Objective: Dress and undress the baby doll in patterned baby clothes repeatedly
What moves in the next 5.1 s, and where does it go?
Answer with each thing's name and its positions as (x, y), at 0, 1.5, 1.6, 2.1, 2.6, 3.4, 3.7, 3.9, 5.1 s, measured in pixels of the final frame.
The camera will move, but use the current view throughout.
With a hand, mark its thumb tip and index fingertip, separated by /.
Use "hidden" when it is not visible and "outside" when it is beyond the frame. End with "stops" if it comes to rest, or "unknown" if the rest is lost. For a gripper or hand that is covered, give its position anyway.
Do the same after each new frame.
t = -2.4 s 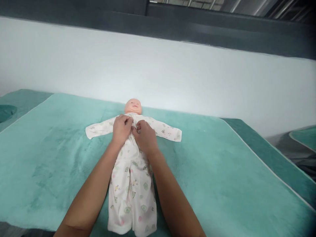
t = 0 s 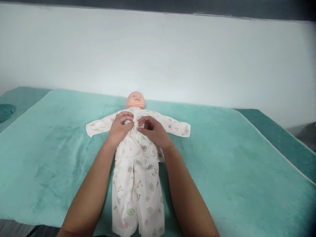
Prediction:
left hand: (133, 123)/(134, 123) (136, 123)/(134, 118) (136, 123)/(132, 118) (134, 121)/(132, 125) (138, 135)/(136, 137) (139, 133)/(137, 135) (139, 133)/(139, 134) (139, 133)/(138, 134) (140, 135)/(129, 132)
right hand: (139, 128)/(139, 123) (141, 126)/(140, 121) (140, 126)/(140, 121) (145, 127)/(149, 133) (141, 138)/(142, 138) (152, 137)/(153, 134) (144, 138)/(144, 136) (141, 133)/(143, 135) (134, 142)/(140, 135)

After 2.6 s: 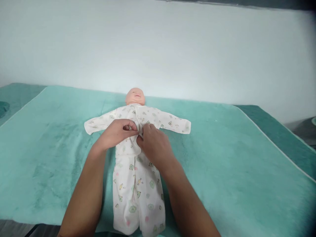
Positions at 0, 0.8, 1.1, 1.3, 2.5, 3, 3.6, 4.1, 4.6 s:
left hand: (138, 132)/(136, 134) (140, 130)/(137, 132) (139, 130)/(139, 131) (140, 130)/(138, 131) (141, 133)/(130, 130) (141, 135)/(128, 130) (133, 130)/(135, 131) (112, 162)/(115, 151) (106, 164)/(107, 165)
right hand: (142, 135)/(142, 135) (154, 134)/(154, 131) (145, 135)/(145, 133) (142, 130)/(143, 132) (135, 140)/(141, 133) (139, 129)/(143, 136) (141, 127)/(140, 119) (149, 170)/(144, 154) (157, 158)/(157, 159)

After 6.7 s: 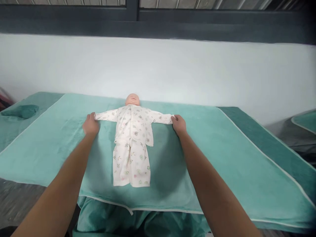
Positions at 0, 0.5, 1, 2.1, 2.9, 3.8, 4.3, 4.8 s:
left hand: (95, 120)/(95, 113) (94, 122)/(93, 114) (99, 125)/(97, 116) (90, 130)/(78, 123) (90, 130)/(76, 123) (93, 126)/(79, 119) (95, 122)/(82, 119) (97, 132)/(96, 126)
right hand: (172, 116)/(171, 118) (172, 120)/(172, 120) (174, 123)/(173, 122) (170, 123)/(169, 120) (141, 191)/(140, 188) (124, 185)/(122, 188) (131, 181)/(128, 174) (140, 134)/(146, 126)

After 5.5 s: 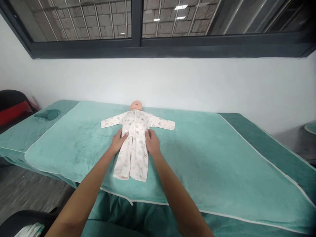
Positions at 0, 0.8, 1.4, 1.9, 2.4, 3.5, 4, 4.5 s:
white baby garment with teal prints: hidden outside outside (92, 166) (127, 170) (181, 150) stops
left hand: (127, 133)/(126, 128) (86, 178)/(85, 169) unknown
right hand: (146, 131)/(147, 130) (153, 149)/(152, 146) (155, 191)/(151, 185) (105, 193)/(106, 161) (127, 176)/(135, 158) (141, 113)/(140, 111) (140, 111)/(137, 110) (139, 110)/(138, 110)

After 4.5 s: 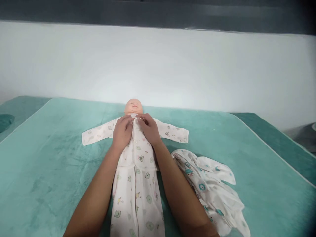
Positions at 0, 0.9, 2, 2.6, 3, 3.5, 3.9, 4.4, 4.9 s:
white patterned baby shirt: (137, 142) (135, 142) (135, 143) (136, 147) (137, 145) (128, 147) (112, 137) (114, 149) (110, 145)
left hand: (131, 123)/(136, 120) (134, 129)/(137, 128) (133, 133)/(135, 134) (137, 144)/(137, 146) (138, 140)/(133, 142) (126, 127)/(126, 127) (101, 129)/(105, 123) (118, 123)/(120, 118) (106, 119)/(109, 115)
right hand: (139, 119)/(137, 118) (137, 121)/(135, 122) (138, 125)/(139, 131) (142, 139)/(140, 142) (146, 135)/(142, 137) (148, 134)/(145, 128) (149, 127)/(148, 118) (139, 125)/(136, 117) (151, 119)/(149, 116)

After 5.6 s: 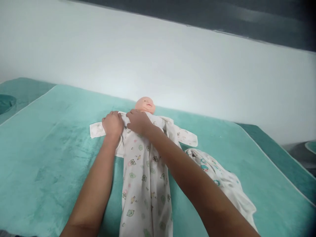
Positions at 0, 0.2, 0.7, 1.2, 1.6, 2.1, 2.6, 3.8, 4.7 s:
baby doll: (145, 108) (144, 108) (161, 108) (160, 109) (149, 117) (147, 112) (150, 112) (140, 107) (144, 117)
white patterned baby shirt: (121, 142) (120, 142) (125, 138) (123, 139) (123, 142) (169, 148) (171, 150) hidden (186, 150)
white patterned baby pants: (147, 181) (147, 181) (147, 175) (151, 179) (148, 182) (143, 183) (141, 187) (139, 189) (142, 191)
left hand: (118, 114)/(119, 116) (118, 115)/(120, 118) (117, 112)/(119, 112) (104, 111)/(106, 105) (128, 114)/(126, 120) (116, 115)/(116, 117) (169, 130)/(170, 127) (159, 120)/(163, 116) (140, 134)/(135, 137)
right hand: (131, 122)/(128, 120) (124, 123)/(122, 120) (138, 115)/(135, 113) (137, 118)/(133, 112) (154, 108)/(148, 107) (176, 132)/(171, 123) (180, 131)/(177, 121) unknown

